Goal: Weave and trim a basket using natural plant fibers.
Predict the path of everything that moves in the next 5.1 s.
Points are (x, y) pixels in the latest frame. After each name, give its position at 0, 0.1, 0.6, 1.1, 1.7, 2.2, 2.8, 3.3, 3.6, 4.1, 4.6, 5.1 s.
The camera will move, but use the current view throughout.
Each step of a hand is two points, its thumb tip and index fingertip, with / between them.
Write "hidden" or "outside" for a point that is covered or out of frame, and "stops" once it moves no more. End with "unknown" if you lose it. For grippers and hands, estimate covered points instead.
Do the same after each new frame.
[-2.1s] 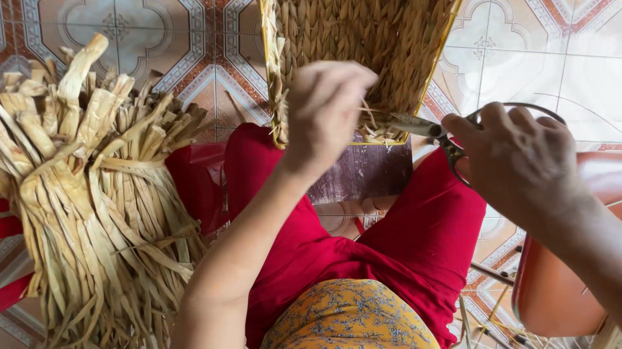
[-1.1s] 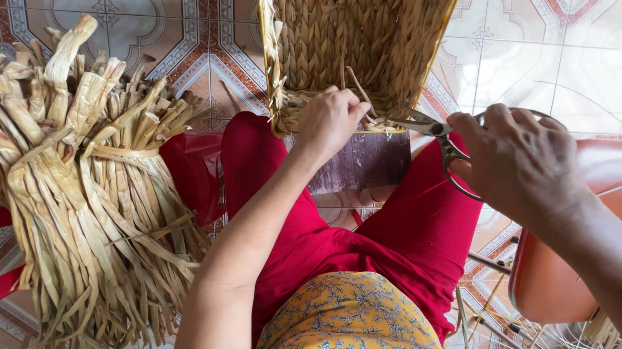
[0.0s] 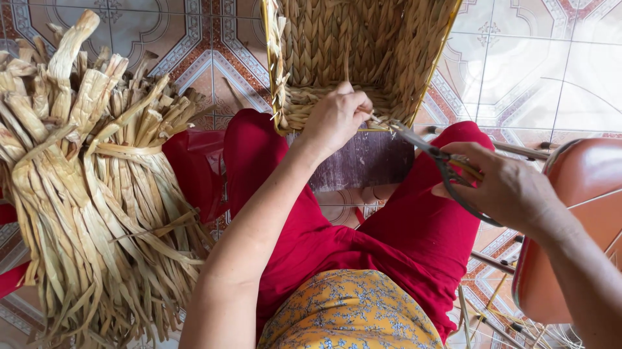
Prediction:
large metal scissors: (437, 155) (428, 156) (421, 150) (386, 138) (410, 144) (402, 137) (419, 135) (407, 133) (411, 131) (408, 127) (427, 81) (427, 80)
small bunch of fiber trimmings: hidden hidden (335, 81) (369, 71) (375, 88) (380, 89) (389, 84) hidden hidden hidden hidden hidden
left hand: (367, 114)/(366, 109) (371, 115)/(364, 115) (336, 71)/(336, 77) (366, 92)/(360, 92) (359, 98)/(360, 99) (366, 90)/(367, 89) (369, 93)/(369, 86) (372, 84)/(372, 87) (386, 85)/(372, 79) (385, 79)/(381, 77) (387, 78)/(383, 78) (388, 78)/(377, 88)
right hand: (434, 190)/(450, 150) (424, 191)/(440, 152) (420, 184)/(428, 145) (388, 175)/(392, 129) (411, 185)/(420, 131) (407, 168)/(409, 135) (420, 173)/(428, 125) (416, 141)/(426, 118) (420, 145)/(426, 125) (426, 160)/(424, 127) (442, 107)/(443, 76) (444, 97)/(449, 78)

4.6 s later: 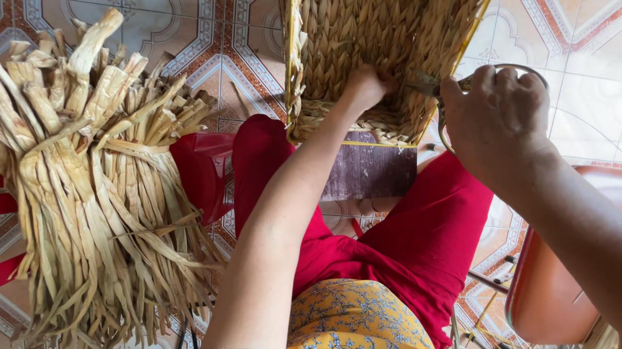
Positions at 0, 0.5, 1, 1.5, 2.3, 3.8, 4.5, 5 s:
large metal scissors: (440, 89) (440, 88) (425, 110) (410, 131) (411, 135) (383, 120) (378, 117) (370, 141)
small bunch of fiber trimmings: hidden hidden hidden (356, 44) (361, 56) (362, 70) (356, 57) (342, 86)
left hand: (395, 85)/(390, 85) (395, 85)/(384, 94) (394, 77)/(389, 73) (339, 58)/(339, 56) (334, 63)/(336, 61) (356, 92)/(342, 82) (352, 69)/(346, 68) (304, 99)/(309, 88)
right hand: (454, 115)/(456, 86) (456, 106)/(461, 88) (425, 136)/(427, 127) (412, 168)/(419, 121) (413, 166)/(418, 128) (375, 141)/(390, 112) (373, 133)/(380, 113) (369, 171)/(378, 134)

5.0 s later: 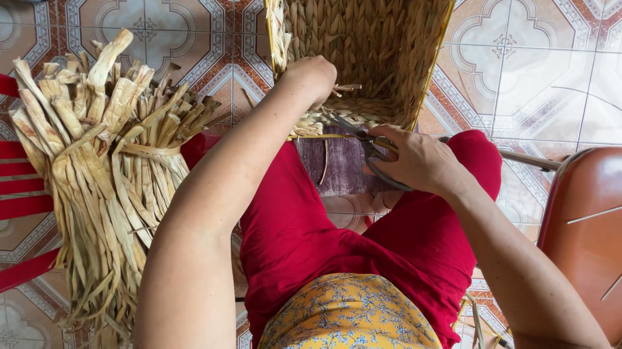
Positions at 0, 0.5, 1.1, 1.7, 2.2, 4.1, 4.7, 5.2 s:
large metal scissors: (367, 140) (345, 131) (345, 137) (374, 137) (361, 140) (434, 167) (499, 37) (459, 138)
small bunch of fiber trimmings: (344, 88) (342, 85) (338, 77) (341, 79) (341, 91) hidden hidden hidden
left hand: (308, 103)/(312, 92) (310, 107)/(308, 91) (308, 86)/(309, 77) (312, 94)/(314, 89) (315, 115)/(312, 98) outside (247, 78)/(248, 67) (398, 100)/(400, 87)
right hand: (366, 169)/(376, 132) (345, 152)/(353, 122) (350, 159)/(348, 125) (373, 165)/(382, 133) (363, 166)/(370, 133) (420, 164)/(444, 133) (472, 70)/(508, 32) (451, 169)/(468, 136)

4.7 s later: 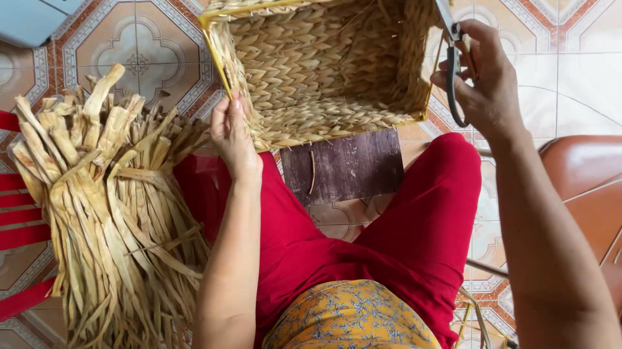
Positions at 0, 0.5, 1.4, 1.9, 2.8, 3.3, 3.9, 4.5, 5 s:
large metal scissors: (453, 44) (435, 139) (435, 127) (407, 118) (436, 123) (419, 125) (414, 127) (388, 123) (435, 117)
left hand: (234, 102)/(234, 92) (377, 110)/(377, 98) (356, 94)/(359, 92) (356, 89)/(357, 96) (386, 107)/(390, 102) (394, 93)/(392, 94) (352, 89)/(345, 90) (350, 99)/(348, 104) (333, 86)/(340, 82)
right hand: (435, 75)/(460, 39) (431, 168)/(444, 136) (433, 158)/(445, 121) (401, 144)/(415, 113) (434, 158)/(447, 119) (424, 142)/(440, 127) (421, 154)/(423, 122) (392, 148)/(396, 116) (437, 147)/(438, 117)

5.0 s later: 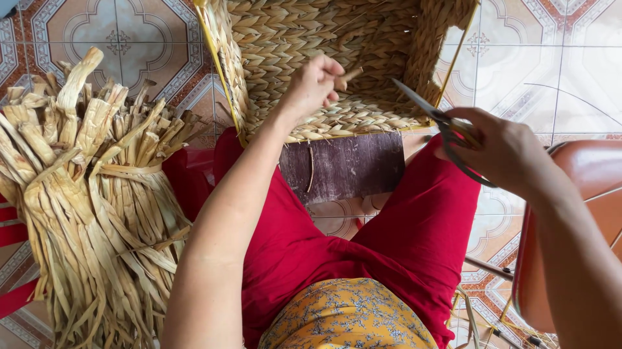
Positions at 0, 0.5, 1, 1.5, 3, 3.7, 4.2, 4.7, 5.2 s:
woven rectangular basket: (335, 59) (335, 59) (335, 59) (335, 59) (335, 59) (331, 69) (329, 71) (332, 70) (334, 64)
large metal scissors: (442, 119) (448, 158) (446, 155) (432, 157) (466, 105) (443, 94) (436, 98) (427, 104) (465, 109)
left hand: (333, 80)/(340, 75) (384, 130)/(380, 122) (388, 117)/(382, 115) (393, 92)/(385, 95) (367, 125)/(365, 123) (376, 122)/(372, 124) (373, 131)/(368, 130) (368, 133)/(364, 131) (388, 142)/(386, 131)
right hand: (443, 152)/(446, 119) (451, 192)/(458, 155) (447, 191)/(456, 151) (442, 186)/(439, 147) (444, 138)/(466, 111) (430, 120)/(452, 95) (428, 116)/(445, 94) (408, 129)/(440, 104) (435, 128)/(459, 112)

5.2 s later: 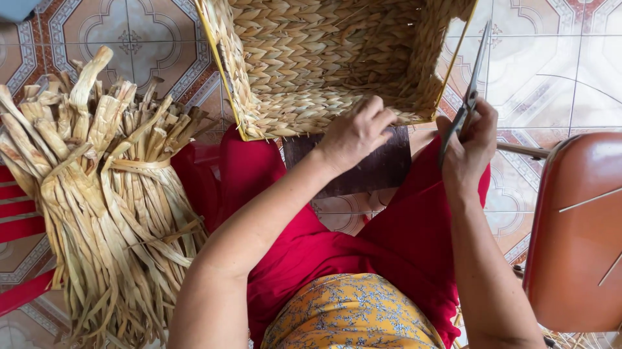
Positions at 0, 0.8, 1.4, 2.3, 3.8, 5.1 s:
large metal scissors: (470, 100) (383, 108) (370, 104) (407, 124) (380, 136) (350, 143)
left hand: (392, 133)/(389, 122) (328, 93)/(326, 89) (338, 76)/(332, 80) (301, 62)/(303, 44) (322, 118)/(315, 119) (273, 106)/(277, 111)
right hand: (440, 120)/(465, 103) (383, 139)/(396, 100) (371, 123)/(370, 101) (408, 155)/(417, 118) (387, 170)/(385, 127) (358, 178)/(356, 135)

